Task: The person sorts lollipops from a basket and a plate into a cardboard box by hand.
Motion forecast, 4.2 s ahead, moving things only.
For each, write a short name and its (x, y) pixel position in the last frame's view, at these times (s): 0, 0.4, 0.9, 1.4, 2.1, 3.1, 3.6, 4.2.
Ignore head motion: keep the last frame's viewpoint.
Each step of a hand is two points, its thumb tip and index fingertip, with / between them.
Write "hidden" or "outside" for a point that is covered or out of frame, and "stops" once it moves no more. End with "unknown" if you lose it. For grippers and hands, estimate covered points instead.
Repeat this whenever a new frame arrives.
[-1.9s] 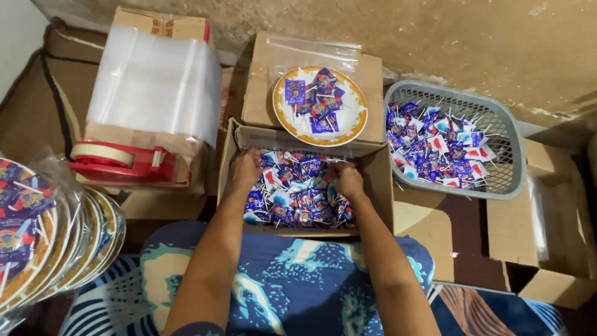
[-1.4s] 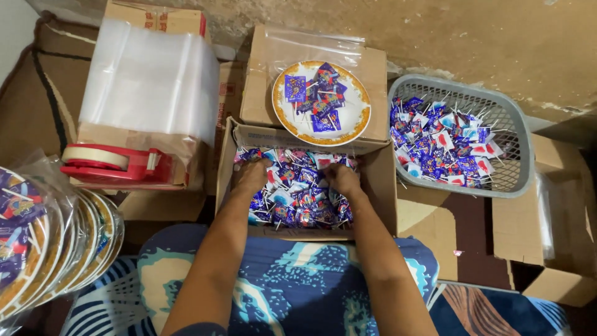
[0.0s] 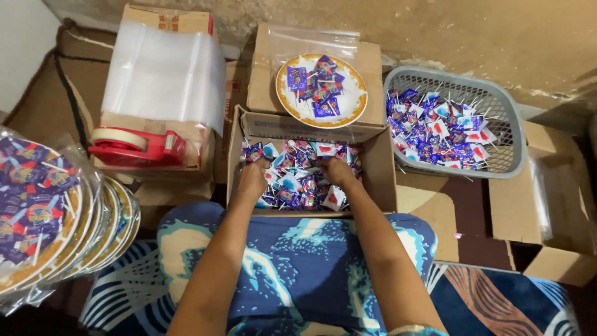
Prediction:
left hand: (263, 177)/(269, 168) (266, 171)/(273, 164) (268, 172)/(272, 166) (264, 168)/(268, 163) (266, 177)/(271, 169) (298, 114)/(297, 110) (284, 111)/(285, 97) (266, 161)/(271, 154)
right hand: (323, 168)/(316, 166) (308, 178)/(305, 168) (315, 178)/(309, 170) (332, 165)/(335, 163) (325, 187)/(331, 186) (350, 108)/(356, 107) (360, 107)/(360, 106) (320, 169)/(317, 163)

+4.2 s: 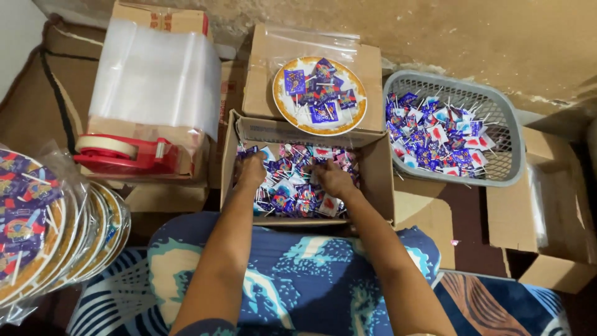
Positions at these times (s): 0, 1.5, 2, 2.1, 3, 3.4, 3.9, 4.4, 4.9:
purple wrapped lollipop: (248, 152) (275, 133) (318, 104) (318, 105) (310, 95) (310, 95) hidden hidden hidden
purple wrapped lollipop: hidden (346, 151) (345, 106) (345, 103) (336, 98) (336, 98) hidden hidden hidden
left hand: (261, 168)/(266, 159) (262, 159)/(262, 147) (312, 133)/(313, 116) (314, 132)/(314, 116) (296, 110)/(294, 100) (264, 164)/(264, 159) (282, 174)/(289, 167) (265, 178)/(268, 168) (261, 181)/(265, 174)
right hand: (316, 178)/(314, 171) (353, 171)/(352, 167) (349, 117)/(348, 117) (348, 114)/(345, 113) (353, 106)/(355, 106) (341, 160)/(341, 159) (304, 163)/(301, 152) (317, 151)/(318, 149) (320, 186)/(331, 182)

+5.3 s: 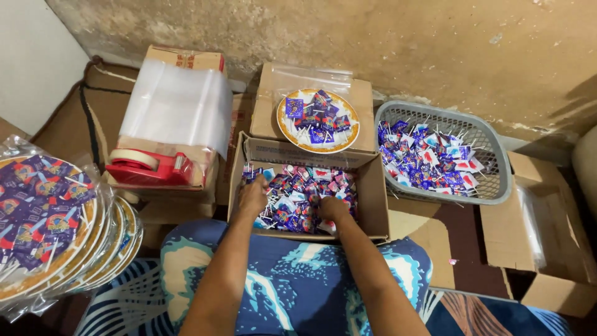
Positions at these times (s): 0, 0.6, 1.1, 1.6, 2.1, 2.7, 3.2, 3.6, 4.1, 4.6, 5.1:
purple wrapped lollipop: hidden (306, 134) (316, 123) hidden hidden hidden hidden hidden hidden hidden hidden
purple wrapped lollipop: hidden (334, 136) (335, 122) hidden hidden hidden hidden hidden hidden hidden hidden
purple wrapped lollipop: hidden hidden hidden hidden hidden hidden hidden (292, 140) (303, 133) (311, 121) hidden
purple wrapped lollipop: hidden hidden hidden hidden hidden hidden hidden (348, 143) (328, 130) (334, 122) hidden
left hand: (264, 197)/(268, 189) (295, 155)/(297, 142) (306, 151)/(311, 140) (304, 133)/(301, 123) (285, 183)/(290, 174) (287, 187)/(288, 186) (269, 191)/(270, 191) (271, 153)/(278, 147) (288, 143)/(295, 141) (301, 133)/(303, 129) (269, 177)/(271, 173)
right hand: (314, 212)/(323, 212) (344, 149)/(345, 149) (348, 130)/(348, 132) (336, 134)/(342, 128) (333, 178)/(332, 177) (310, 187)/(311, 185) (338, 200)/(344, 199) (355, 155)/(355, 154) (335, 140)/(334, 140) (340, 127)/(339, 128) (349, 172)/(348, 173)

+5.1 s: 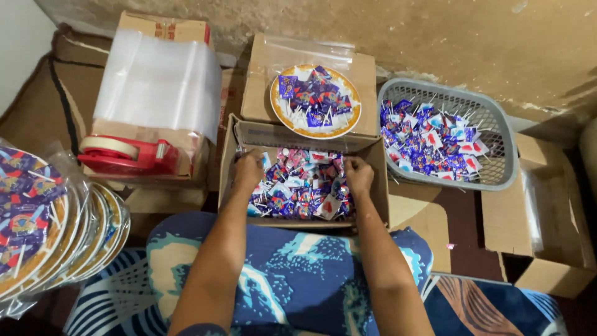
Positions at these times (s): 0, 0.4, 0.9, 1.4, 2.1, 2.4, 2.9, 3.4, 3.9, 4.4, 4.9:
purple wrapped lollipop: hidden hidden hidden hidden hidden (302, 126) (307, 112) (311, 98) hidden hidden hidden
purple wrapped lollipop: hidden hidden hidden hidden (334, 174) (336, 127) (336, 105) (339, 98) hidden hidden hidden
left hand: (260, 164)/(262, 159) (276, 177)/(288, 173) (280, 179)/(283, 182) (261, 174)/(266, 171) (266, 173)/(270, 167) (284, 146)/(290, 140) (294, 131)/(297, 128) (300, 117)/(304, 114) (259, 149)/(261, 146) (258, 186)/(258, 171) (263, 174)/(262, 168)
right hand: (346, 159)/(345, 159) (317, 170)/(314, 168) (314, 180)/(316, 180) (315, 180)/(315, 180) (342, 178)/(337, 178) (347, 148)/(349, 146) (342, 121)/(341, 122) (347, 112)/(349, 115) (360, 143)/(359, 148) (330, 181)/(343, 177) (334, 179)/(340, 178)

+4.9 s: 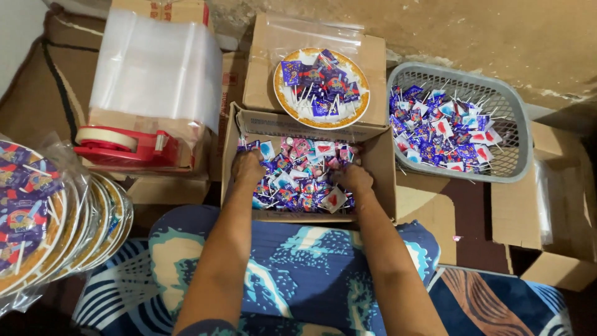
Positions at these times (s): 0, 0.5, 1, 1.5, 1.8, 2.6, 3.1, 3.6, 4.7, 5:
purple wrapped lollipop: hidden hidden hidden hidden hidden hidden (303, 109) (305, 81) hidden hidden
purple wrapped lollipop: hidden hidden hidden hidden hidden (322, 175) (323, 113) (337, 93) hidden hidden
left hand: (263, 170)/(262, 163) (273, 175)/(284, 170) (258, 163)/(265, 157) (262, 157)/(267, 150) (273, 182)/(273, 175) (252, 158)/(253, 149) (290, 130)/(291, 122) (297, 104)/(299, 92) (278, 190)/(291, 184) (279, 191)/(291, 186)
right hand: (337, 175)/(343, 174) (334, 170)/(339, 167) (337, 169)/(338, 167) (334, 174)/(338, 171) (328, 182)/(334, 183) (330, 174)/(328, 175) (339, 126)/(341, 129) (344, 107)/(348, 110) (309, 195)/(309, 187) (313, 180)/(312, 179)

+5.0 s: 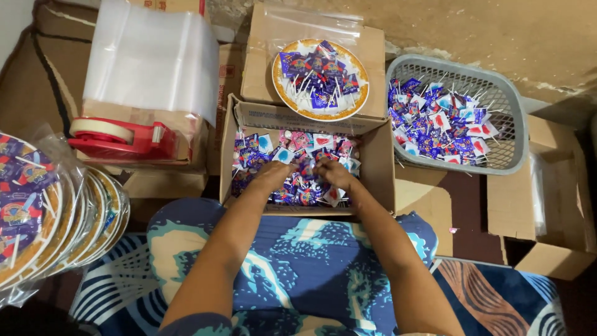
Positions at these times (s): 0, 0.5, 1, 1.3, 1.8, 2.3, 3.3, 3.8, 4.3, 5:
purple wrapped lollipop: hidden hidden hidden hidden hidden (314, 137) (347, 83) hidden hidden hidden
left hand: (280, 180)/(292, 175) (267, 166)/(273, 159) (271, 167)/(272, 157) (272, 179)/(278, 173) (259, 164)/(262, 153) (259, 155)/(269, 143) (312, 87)/(316, 75) (263, 149)/(264, 142) (265, 166)/(268, 158) (281, 155)/(281, 147)
right hand: (314, 170)/(313, 169) (321, 179)/(328, 180) (329, 168)/(329, 169) (329, 169)/(329, 169) (329, 168)/(329, 168) (341, 156)/(340, 153) (355, 97)/(358, 99) (345, 149)/(347, 152) (307, 177)/(310, 169) (332, 158)/(338, 159)

